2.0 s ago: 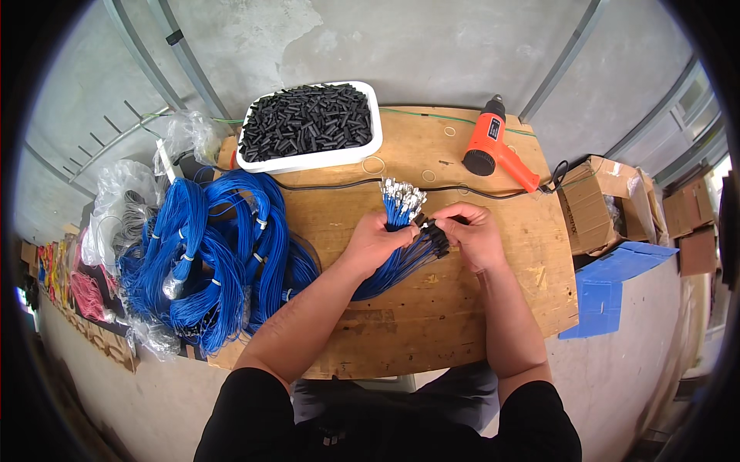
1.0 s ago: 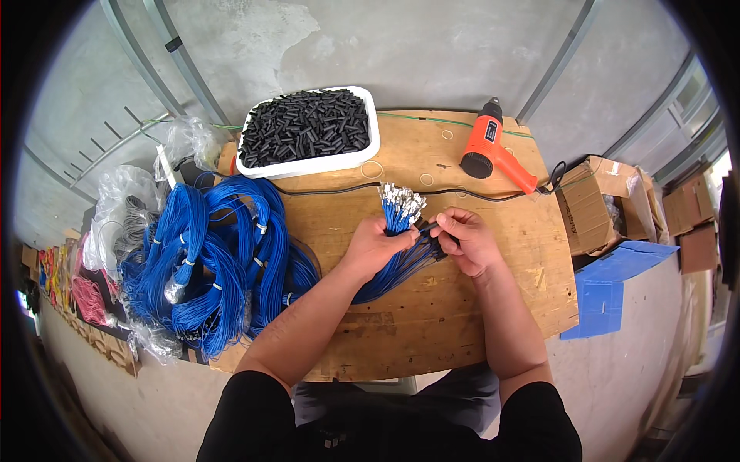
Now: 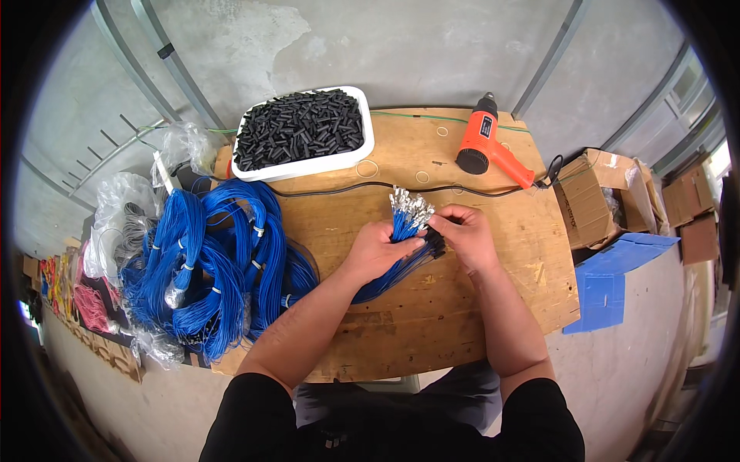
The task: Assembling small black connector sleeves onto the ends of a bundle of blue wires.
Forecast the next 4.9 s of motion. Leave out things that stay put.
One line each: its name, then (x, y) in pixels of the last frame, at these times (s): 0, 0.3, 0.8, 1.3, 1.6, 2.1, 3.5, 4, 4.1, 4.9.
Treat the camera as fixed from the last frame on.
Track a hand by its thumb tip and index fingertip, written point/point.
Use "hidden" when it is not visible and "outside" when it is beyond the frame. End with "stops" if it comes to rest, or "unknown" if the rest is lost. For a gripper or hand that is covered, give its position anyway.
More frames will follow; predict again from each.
blue wire bundle with silver terminals: (406, 224) (394, 218) stops
small black connector sleeve: hidden hidden hidden hidden hidden (449, 205) (427, 222) (428, 219) (428, 221) (424, 227)
right hand: (433, 219)/(431, 221) (432, 220)/(433, 224) (441, 213)/(439, 216) (463, 204)/(462, 194) (462, 201)/(458, 191) (457, 202)/(451, 196) (433, 222)/(430, 216) (438, 216)/(432, 209) (441, 212)/(434, 208) (434, 218)/(433, 220)

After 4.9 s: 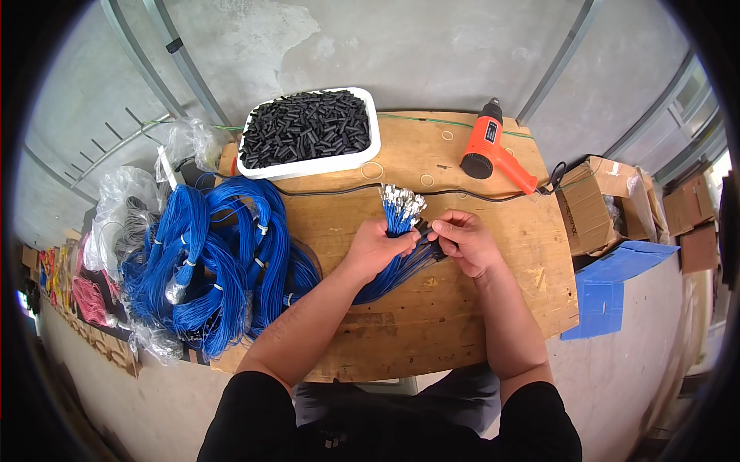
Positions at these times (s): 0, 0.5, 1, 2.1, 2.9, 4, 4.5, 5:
small black connector sleeve: hidden hidden hidden (467, 210) (435, 220) (429, 224) stops
right hand: (438, 221)/(436, 223) (433, 227)/(429, 218) (431, 236)/(429, 228) (471, 203)/(465, 192) (442, 221)/(437, 215) (435, 225)/(432, 215) (432, 226)/(431, 221) (439, 219)/(435, 219)

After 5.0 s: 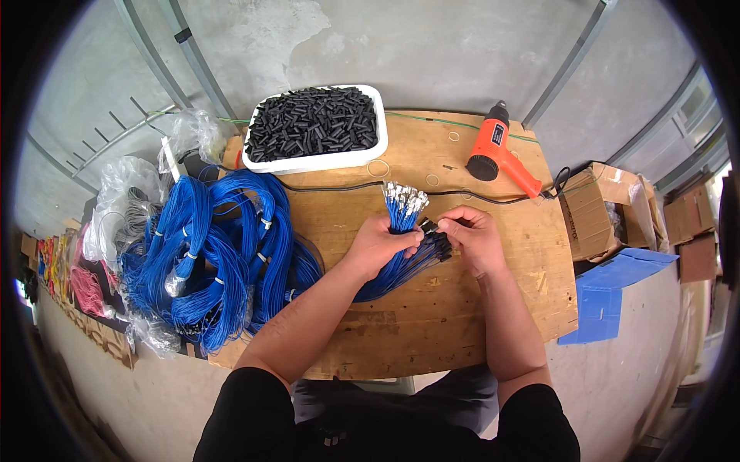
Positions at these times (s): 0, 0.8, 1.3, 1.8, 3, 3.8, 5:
small black connector sleeve: hidden hidden hidden hidden (440, 217) (435, 224) (434, 231)

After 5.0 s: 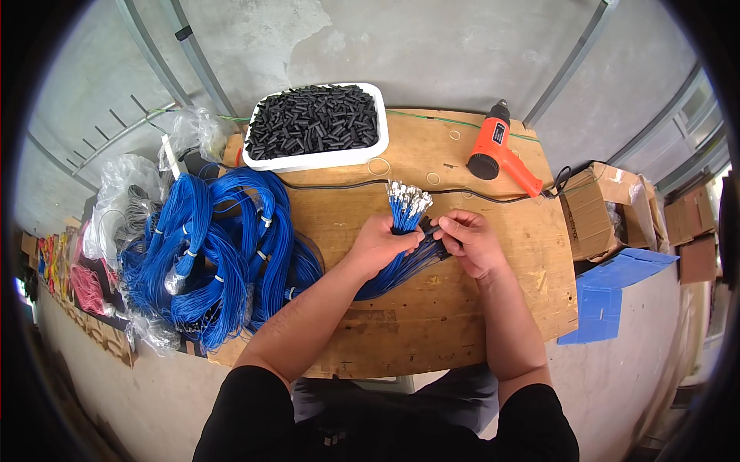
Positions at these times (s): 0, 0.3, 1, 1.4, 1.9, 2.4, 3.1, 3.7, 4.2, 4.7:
blue wire bundle with silver terminals: (406, 217) (407, 219) (394, 217) (386, 211) (401, 224) (403, 225) (407, 227) (406, 227) (400, 220) (408, 221)
blue wire bunch with black sleeved ends: (416, 258) (416, 258) (416, 258) (401, 270) (427, 297) stops
left hand: (422, 237)/(419, 236) (422, 239)/(420, 237) (408, 226)/(412, 217) (403, 219)/(403, 211) (410, 230)/(414, 226) (415, 236)/(415, 236) (420, 242)/(421, 239) (420, 240)/(419, 235) stops
right hand: (445, 219)/(437, 221) (443, 221)/(437, 224) (439, 216)/(434, 208) (411, 245)/(419, 248) (430, 264)/(434, 260) (424, 229)/(429, 229) (430, 228)/(430, 223) (431, 225)/(430, 223) (436, 224)/(431, 223) (437, 225)/(435, 225)

